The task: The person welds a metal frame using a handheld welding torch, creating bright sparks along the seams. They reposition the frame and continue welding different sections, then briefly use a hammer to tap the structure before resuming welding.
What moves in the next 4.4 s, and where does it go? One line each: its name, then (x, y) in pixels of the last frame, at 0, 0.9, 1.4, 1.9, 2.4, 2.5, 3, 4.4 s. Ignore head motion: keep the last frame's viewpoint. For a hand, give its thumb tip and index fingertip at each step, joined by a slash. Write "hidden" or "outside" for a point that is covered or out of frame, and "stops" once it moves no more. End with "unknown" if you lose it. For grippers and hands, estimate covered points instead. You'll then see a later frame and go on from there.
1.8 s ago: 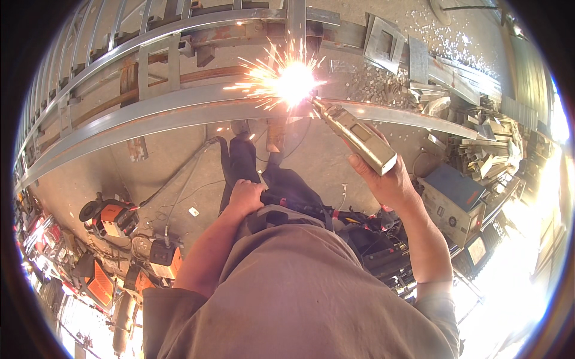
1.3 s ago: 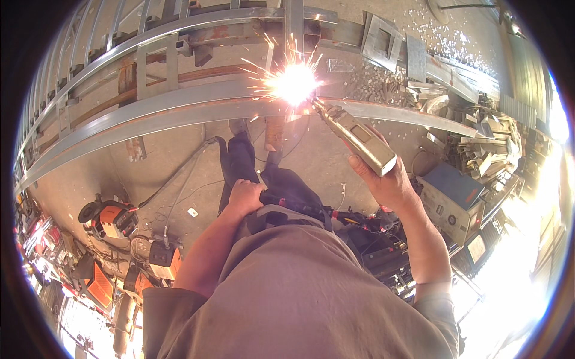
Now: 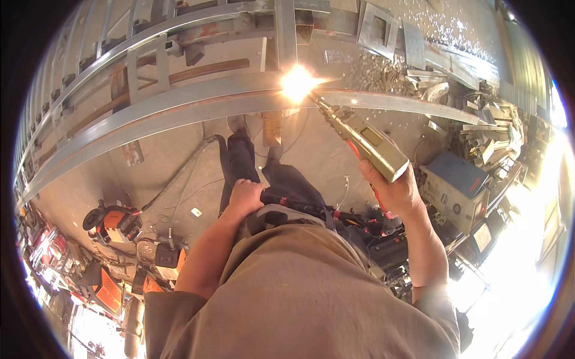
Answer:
metallic handheld welding gun with red-taped grip and cable: (368, 144) (361, 135) (355, 133) (353, 132) (356, 133) (380, 133) (501, 90) outside
left hand: (261, 204)/(262, 191) (257, 204)/(258, 194) (257, 203)/(258, 193) (257, 202)/(258, 192) (257, 200)/(258, 189) (255, 194)/(257, 184) (247, 178)/(251, 165) (308, 174)/(293, 159)
right hand: (360, 166)/(368, 134) (348, 156)/(360, 120) (344, 154)/(355, 118) (343, 152)/(347, 127) (349, 156)/(359, 121) (365, 158)/(372, 129) (512, 111)/(482, 90) outside

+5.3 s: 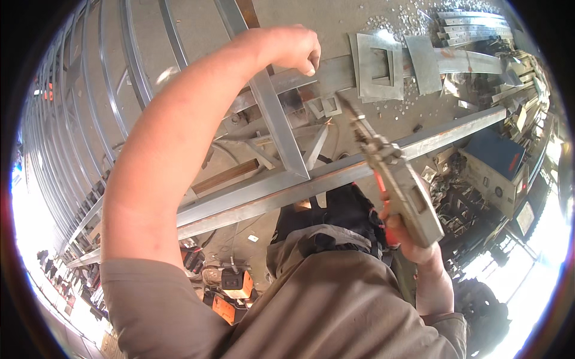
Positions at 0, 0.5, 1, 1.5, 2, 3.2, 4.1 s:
metallic handheld welding gun with red-taped grip and cable: (404, 190) (351, 145) (343, 149) (340, 149) (340, 152) (344, 164) (445, 182)
left hand: (309, 72)/(311, 65) (310, 72)/(312, 65) (311, 72)/(314, 65) (310, 72)/(316, 65) (310, 72)/(315, 66) (310, 71)/(315, 64) (295, 210)/(298, 178)
right hand: (385, 217)/(401, 170) (333, 163)/(332, 158) (323, 164)/(323, 165) (320, 163)/(321, 162) (319, 166)/(321, 164) (324, 180)/(325, 175) (423, 226)/(409, 170)

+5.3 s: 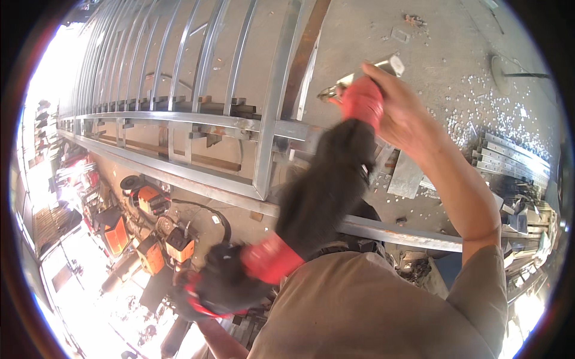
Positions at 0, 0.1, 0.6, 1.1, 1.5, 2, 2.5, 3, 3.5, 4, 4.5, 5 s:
metallic handheld welding gun with red-taped grip and cable: (370, 75) (370, 67) (347, 69) (345, 68) (346, 70) (344, 69) (345, 68) (345, 67) (344, 67) (345, 65) (346, 66) (382, 73)
left hand: (179, 279)/(183, 272) (162, 281)/(167, 274) (131, 285)/(138, 279) (132, 279)/(139, 274) (134, 274)/(139, 270) (136, 273)/(140, 269) (143, 273)/(145, 271) (138, 271)/(141, 268) (144, 269)/(145, 265) (151, 270)/(151, 265) (160, 268)/(158, 263) (195, 253)/(189, 249)
right hand: (365, 60)/(351, 80) (354, 56)/(340, 74) (331, 66)/(317, 77) (326, 65)/(313, 75) (329, 67)/(314, 77) (327, 66)/(311, 79) (326, 65)/(310, 78) (326, 65)/(312, 77) (325, 66)/(308, 79) (324, 66)/(309, 77) (323, 66)/(310, 77) (390, 63)/(375, 74)

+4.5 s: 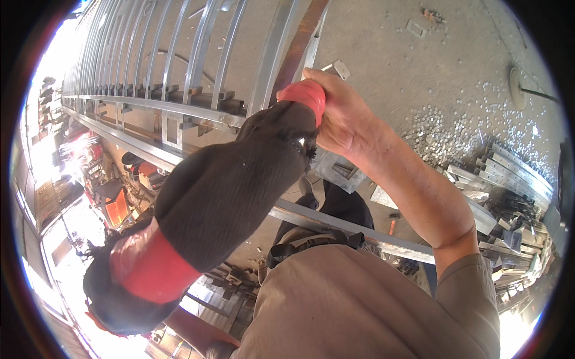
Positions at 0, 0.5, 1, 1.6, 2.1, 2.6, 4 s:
metallic handheld welding gun with red-taped grip and cable: (331, 72) (364, 89) (186, 222) (58, 216) (147, 79) (209, 62) hidden
left hand: (150, 252)/(149, 247) (183, 237)/(178, 233) (260, 229)/(253, 215) (243, 259)/(244, 256) (221, 237)/(221, 233) (206, 223)/(208, 220) (150, 183)/(156, 184)
right hand: (305, 71)/(289, 83) (376, 77)/(355, 89) (220, 266)/(230, 210) (65, 226)/(74, 208) (149, 83)/(158, 86) (214, 58)/(217, 70) (108, 143)/(111, 139)

